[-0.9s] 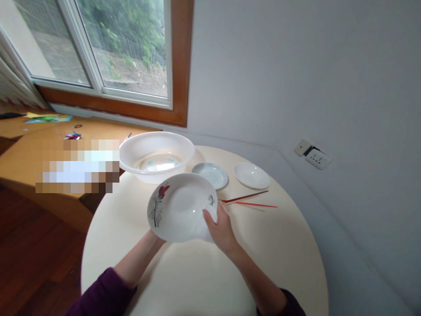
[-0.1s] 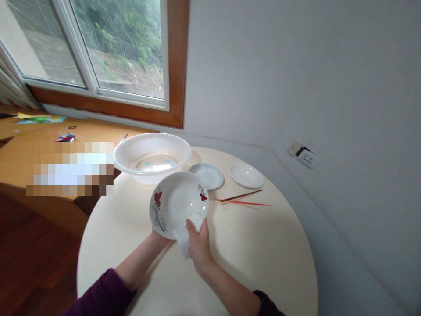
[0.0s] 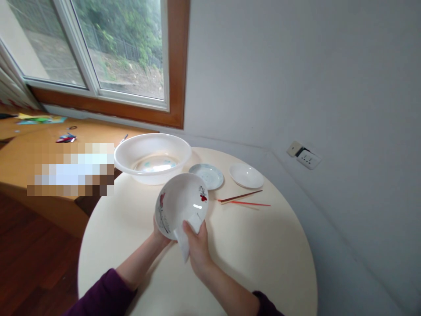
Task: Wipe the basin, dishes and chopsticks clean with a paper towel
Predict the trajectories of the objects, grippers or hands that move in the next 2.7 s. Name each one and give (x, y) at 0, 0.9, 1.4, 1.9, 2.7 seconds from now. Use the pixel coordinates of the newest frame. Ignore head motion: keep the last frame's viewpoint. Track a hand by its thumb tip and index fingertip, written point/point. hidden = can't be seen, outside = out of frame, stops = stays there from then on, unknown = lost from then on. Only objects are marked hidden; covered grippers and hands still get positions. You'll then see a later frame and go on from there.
white bowl with red flower pattern: (182, 205) (191, 206) (188, 207) (184, 206) hidden
white paper towel: (186, 239) (208, 228) (207, 228) (212, 228) (220, 186)
left hand: (163, 199)/(177, 199) (166, 190)/(178, 191) (172, 195)/(172, 197) (176, 198)/(176, 199) unknown
right hand: (185, 221)/(192, 212) (208, 214)/(210, 211) (210, 214)/(210, 208) (213, 212)/(215, 211) (213, 182)/(212, 184)

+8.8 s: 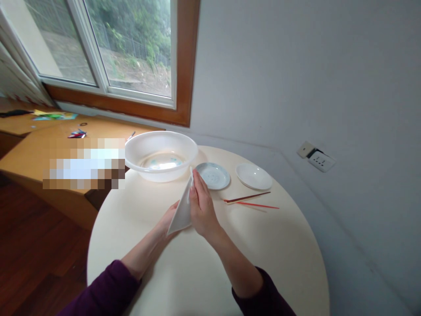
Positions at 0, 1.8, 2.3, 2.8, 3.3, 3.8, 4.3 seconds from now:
white bowl with red flower pattern: (182, 209) (185, 206) (188, 206) (188, 206) (185, 206) (187, 205) (186, 201)
white paper towel: (191, 178) hidden hidden hidden hidden hidden (199, 233)
right hand: (191, 188)/(191, 168) (200, 182)/(191, 185) (200, 187)/(191, 190) (198, 191)/(188, 194) (190, 197)/(182, 195) (198, 201)/(187, 197) (204, 196)/(194, 192)

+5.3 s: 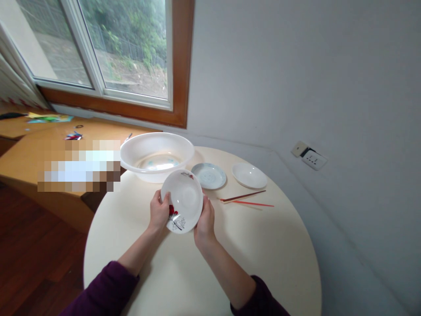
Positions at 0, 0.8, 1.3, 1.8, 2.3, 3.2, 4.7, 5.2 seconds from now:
white bowl with red flower pattern: (182, 202) (183, 205) (184, 205) (184, 205) (184, 206) (185, 204) (194, 200) (204, 193)
white paper towel: hidden hidden hidden hidden hidden (221, 210) (225, 213) (235, 208)
left hand: (170, 192)/(170, 193) (171, 192)/(170, 196) (171, 192)/(171, 196) (171, 192)/(170, 196) (172, 193)/(171, 196) (170, 192)/(170, 194) (169, 195)/(175, 199) (173, 194)/(179, 190)
right hand: (203, 195)/(199, 189) (202, 189)/(186, 191) (204, 191)/(187, 198) (204, 190)/(196, 206) (204, 190)/(188, 193) (209, 191)/(206, 205) (213, 199)/(218, 208) (221, 196)/(225, 203)

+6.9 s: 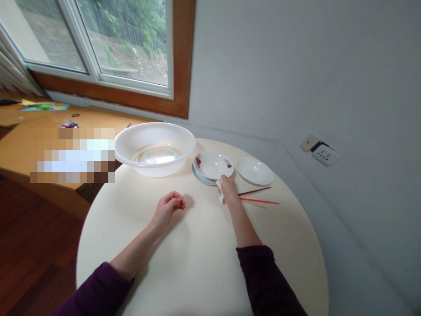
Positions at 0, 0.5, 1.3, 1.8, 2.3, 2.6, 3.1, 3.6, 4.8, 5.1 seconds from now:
white paper towel: (220, 190) (220, 191) (220, 191) (225, 191) (231, 191) (251, 183) (258, 188) (257, 188) (257, 186) (259, 185)
left hand: (182, 200)/(181, 202) (184, 201)/(182, 203) (185, 203)/(184, 205) (185, 203)/(184, 205) (185, 204)/(184, 206) (185, 203)/(184, 205) (186, 204)/(184, 206) (187, 204)/(185, 207) (188, 204)/(187, 207) (192, 201)/(188, 205)

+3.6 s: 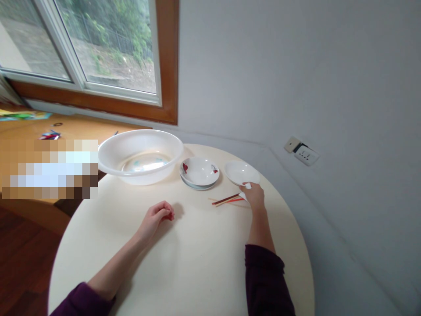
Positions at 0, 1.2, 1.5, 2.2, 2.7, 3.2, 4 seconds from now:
white paper towel: (245, 190) (243, 188) (245, 187) (253, 179) (228, 236) (218, 259) (214, 261)
plain white dish: (242, 174) (243, 174) (246, 174) (254, 141) (213, 184) (207, 209) (201, 214)
left hand: (172, 211)/(171, 214) (174, 210)/(172, 215) (177, 208)/(174, 212) (172, 207)/(172, 211) (168, 208)/(169, 204) (170, 209)/(171, 210) (174, 210)/(176, 204)
right hand: (241, 186)/(243, 184) (238, 179)/(241, 184) (243, 174)/(245, 182) (251, 160)/(255, 164) (222, 215)/(224, 216) (216, 237)/(218, 239) (212, 243)/(211, 243)

